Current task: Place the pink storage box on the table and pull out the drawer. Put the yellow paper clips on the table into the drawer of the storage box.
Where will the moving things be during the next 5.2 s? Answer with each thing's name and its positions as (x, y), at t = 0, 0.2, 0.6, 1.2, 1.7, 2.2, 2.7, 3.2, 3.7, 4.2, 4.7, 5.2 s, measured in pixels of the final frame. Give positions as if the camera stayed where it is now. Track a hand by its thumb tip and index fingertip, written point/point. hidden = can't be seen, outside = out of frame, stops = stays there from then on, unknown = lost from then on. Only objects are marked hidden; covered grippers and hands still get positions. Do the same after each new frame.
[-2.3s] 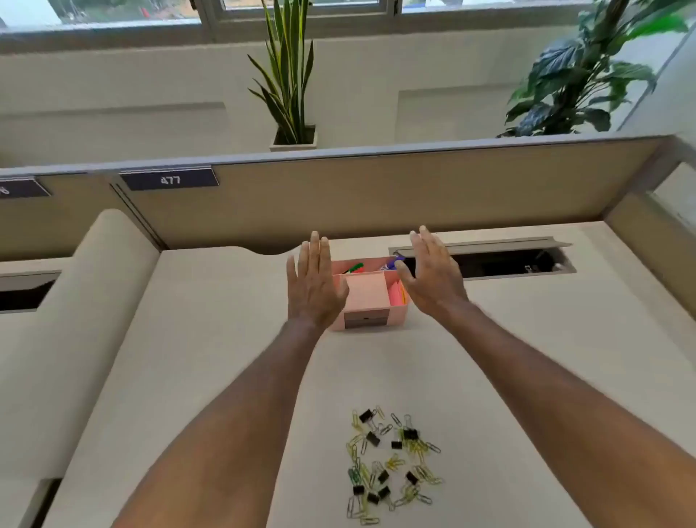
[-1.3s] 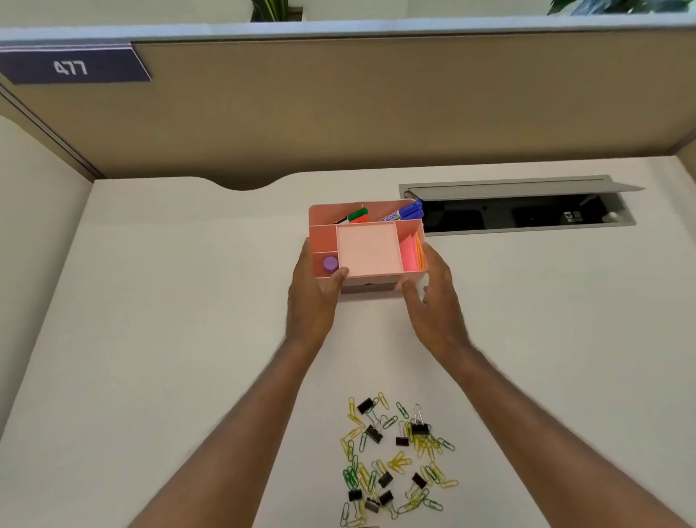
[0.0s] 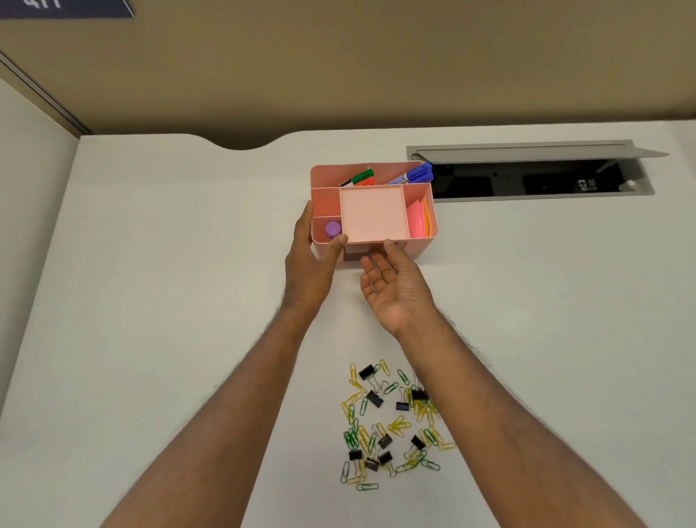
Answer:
small clear plastic drawer: (368, 254) (370, 253) (377, 267) stops
bunch of yellow paper clips: hidden hidden hidden hidden hidden hidden hidden (357, 402) (352, 395) (350, 390) (348, 378) (337, 303)
bunch of yellow paper clips: hidden hidden hidden hidden hidden hidden hidden hidden (398, 408) (402, 414) (407, 407) (387, 252)
left hand: (346, 231)/(310, 203) (346, 231)/(309, 203) (343, 232)/(309, 204) (341, 234)/(304, 210) (350, 385)/(347, 352) (361, 428)/(362, 379) (348, 412)/(356, 397) (353, 417)/(353, 400) (345, 411)/(352, 405) (350, 405)/(352, 402) (349, 394)/(350, 391) (341, 310)/(342, 310)
right hand: (381, 242)/(374, 245) (379, 245)/(374, 251) (380, 277)/(375, 279) (387, 291)/(387, 289) (398, 397)/(404, 360) (392, 446)/(393, 395) (400, 424)/(399, 425) (387, 432)/(394, 413) (410, 416)/(401, 414) (405, 440)/(404, 424) (411, 406)/(405, 418) (387, 256)/(383, 255)

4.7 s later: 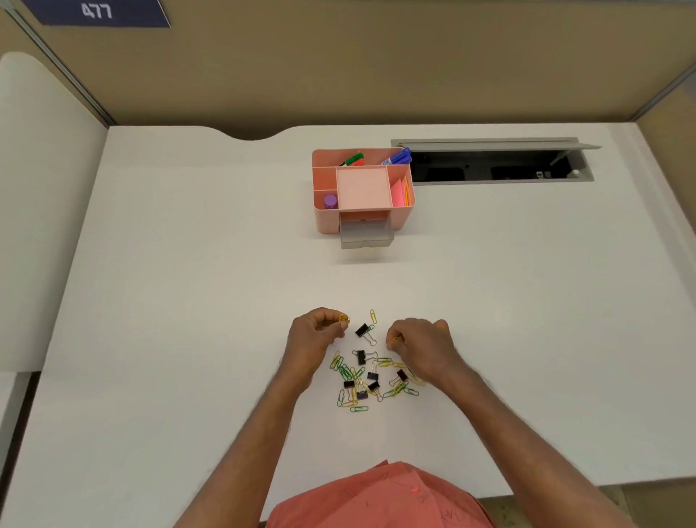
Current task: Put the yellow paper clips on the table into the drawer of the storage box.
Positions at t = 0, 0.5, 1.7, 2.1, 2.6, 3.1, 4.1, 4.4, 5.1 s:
bunch of yellow paper clips: (344, 319) (335, 253) (360, 234) (360, 234) (360, 234) (360, 234) hidden hidden hidden
bunch of yellow paper clips: (391, 343) (375, 216) (375, 233) (375, 233) (375, 233) (375, 233) hidden hidden hidden
bunch of green and yellow paper clips: hidden hidden hidden (346, 364) (341, 358) (340, 348) (366, 226) (372, 233) (372, 233)
bunch of yellow and green paper clips: hidden hidden hidden (386, 360) (382, 357) (391, 336) (376, 232) hidden hidden
left hand: (344, 325)/(346, 323) (339, 254)/(340, 252) (344, 366)/(338, 346) (345, 365)/(344, 360) (335, 365)/(341, 360) (340, 354)/(340, 353) (364, 218)/(364, 213) (352, 264)/(355, 259) (346, 324)/(348, 325)
right hand: (395, 337)/(390, 346) (375, 216)/(371, 216) (388, 331)/(381, 324) (389, 367)/(385, 347) (387, 365)/(391, 364) (393, 335)/(394, 335) (402, 247)/(395, 245) (394, 300)/(389, 294) (380, 332)/(379, 332)

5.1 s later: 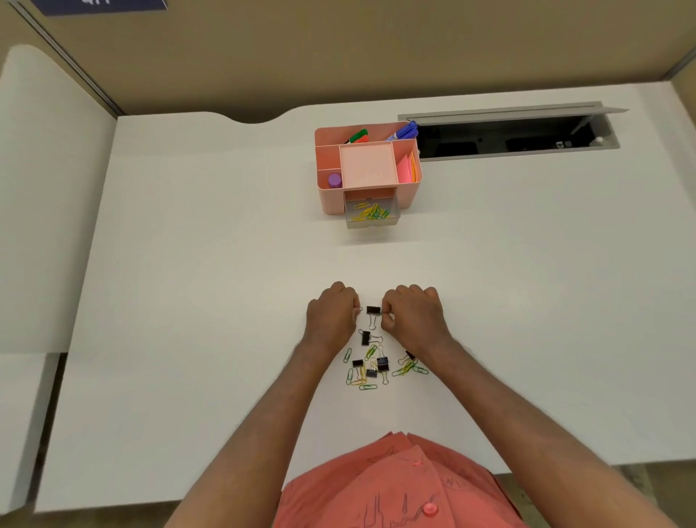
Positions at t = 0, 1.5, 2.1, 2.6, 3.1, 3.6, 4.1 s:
small pinch of paper clips: (358, 310) (349, 357) (369, 237) (367, 207) hidden hidden hidden
pinch of green and yellow paper clips: hidden (439, 324) (432, 300) (388, 204) hidden hidden hidden
left hand: (354, 307)/(355, 307) (341, 363)/(341, 367) (361, 243)/(366, 240) (360, 213)/(362, 207) (346, 327)/(346, 321) (361, 381)/(349, 358) (344, 378)/(351, 380)
right hand: (388, 314)/(387, 314) (443, 330)/(437, 327) (434, 307)/(430, 301) (390, 204)/(385, 198) (399, 232)/(393, 231) (420, 372)/(432, 323) (431, 347)/(426, 340)

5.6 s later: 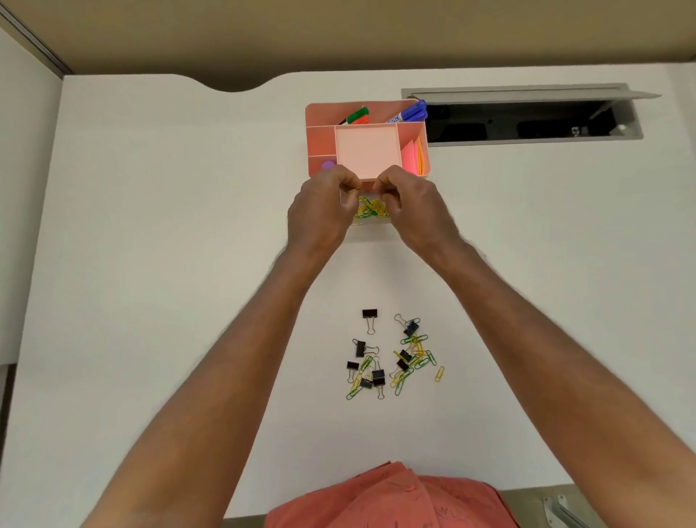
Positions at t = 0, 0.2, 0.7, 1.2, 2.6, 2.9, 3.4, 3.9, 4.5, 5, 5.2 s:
pinch of green and yellow paper clips: hidden hidden (421, 352) (419, 361) (430, 315) (395, 213) (379, 209) hidden hidden hidden hidden
pinch of yellow and green paper clips: hidden hidden (360, 389) (358, 394) hidden (352, 362) (358, 204) (376, 206) hidden hidden hidden
bunch of green and yellow paper clips: hidden hidden hidden hidden (429, 362) (429, 362) (429, 362) (429, 362) (422, 360) (411, 352) (410, 356)
left hand: (353, 193)/(358, 188) (362, 194)/(367, 190) (378, 292)/(382, 283) (361, 408)/(356, 382) (346, 393)/(355, 382) (346, 369)/(352, 362) (354, 214)/(359, 205) (360, 215)/(368, 208) (374, 392)/(365, 362) (382, 381)/(374, 363) (381, 395)/(374, 365)
right hand: (393, 193)/(383, 190) (417, 196)/(405, 192) (443, 337)/(438, 325) (403, 387)/(418, 336) (429, 310)/(427, 307) (402, 214)/(395, 213) (398, 192)/(386, 188) (449, 291)/(441, 284) (427, 380)/(417, 337) (411, 364)/(408, 350) (414, 365)/(412, 360)

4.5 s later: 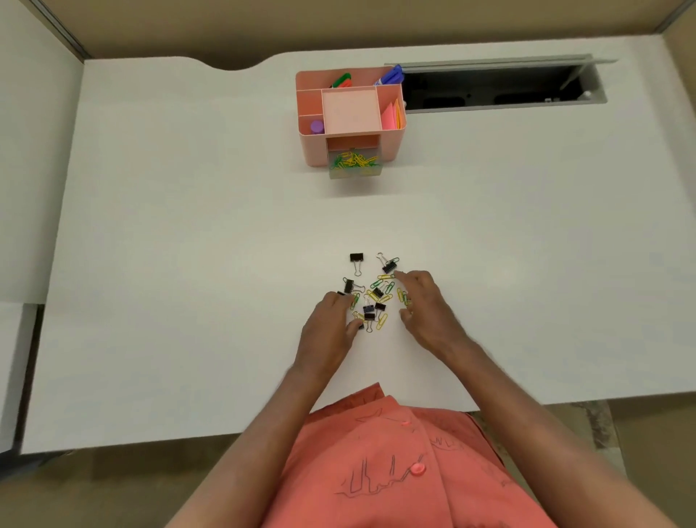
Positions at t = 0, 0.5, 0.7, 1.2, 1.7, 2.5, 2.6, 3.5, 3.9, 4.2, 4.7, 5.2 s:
bunch of green and yellow paper clips: (403, 297) (394, 289) (393, 293) (404, 301) (404, 300) (400, 262) (394, 229) (364, 152) hidden hidden hidden hidden
pinch of yellow and green paper clips: (355, 300) (360, 305) (357, 310) hidden hidden (351, 307) (346, 289) (348, 150) hidden hidden hidden hidden
bunch of yellow and green paper clips: hidden hidden hidden hidden hidden hidden hidden hidden hidden hidden (388, 296) (409, 312)
left hand: (360, 322)/(352, 299) (366, 313)/(360, 299) (366, 326)/(360, 301) (348, 312)/(353, 308) (338, 315)/(346, 308) (342, 308)/(349, 304) (340, 292)/(345, 289) (338, 146)/(343, 142) (350, 195)/(354, 188) (353, 302)/(354, 293) (347, 333)/(347, 312) (344, 324)/(346, 324)
right hand: (408, 314)/(398, 276) (393, 299)/(390, 287) (395, 300)/(394, 296) (405, 306)/(404, 303) (411, 308)/(406, 303) (402, 266)/(401, 259) (396, 235)/(396, 228) (375, 141)/(365, 138) (395, 202)/(388, 195) (401, 308)/(390, 287) (396, 303)/(384, 292) (411, 318)/(411, 313)

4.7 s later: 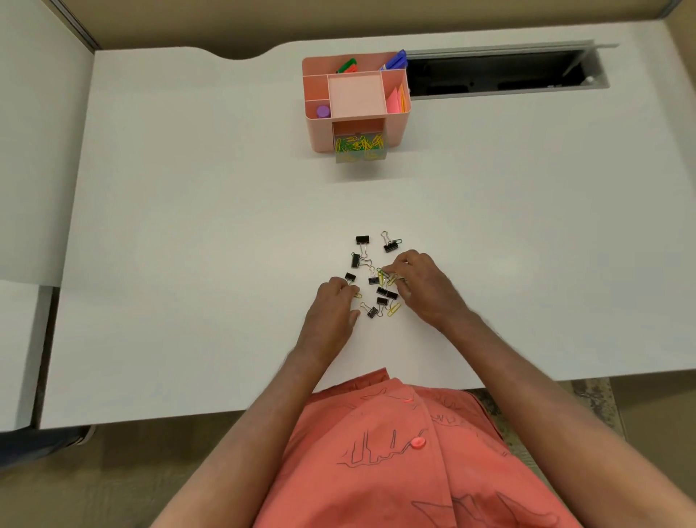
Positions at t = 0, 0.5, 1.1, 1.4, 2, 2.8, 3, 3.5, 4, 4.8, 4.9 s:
bunch of yellow and green paper clips: (394, 277) (414, 292) (430, 311) (397, 314) (431, 288) (412, 243) (416, 245) (417, 256) (401, 237) (354, 129) (358, 140)
bunch of yellow and green paper clips: hidden hidden (374, 279) hidden hidden (375, 267) (377, 273) (384, 271) (368, 227) (331, 143) (340, 133)
left hand: (353, 312)/(354, 292) (351, 304)/(353, 304) (364, 278)/(372, 280) (378, 260)/(386, 257) (376, 265)/(380, 268) (364, 262)/(372, 261) (372, 264)/(375, 260) (371, 266)/(374, 267) (365, 223)/(364, 221) (318, 148)/(338, 137) (322, 138)/(342, 133)
right hand: (401, 283)/(390, 273) (417, 298)/(416, 293) (415, 313)/(411, 313) (400, 321)/(394, 311) (430, 278)/(430, 280) (407, 243)/(409, 243) (412, 247)/(415, 249) (424, 256)/(421, 264) (405, 231)/(396, 223) (366, 126)/(360, 132) (368, 123)/(362, 130)

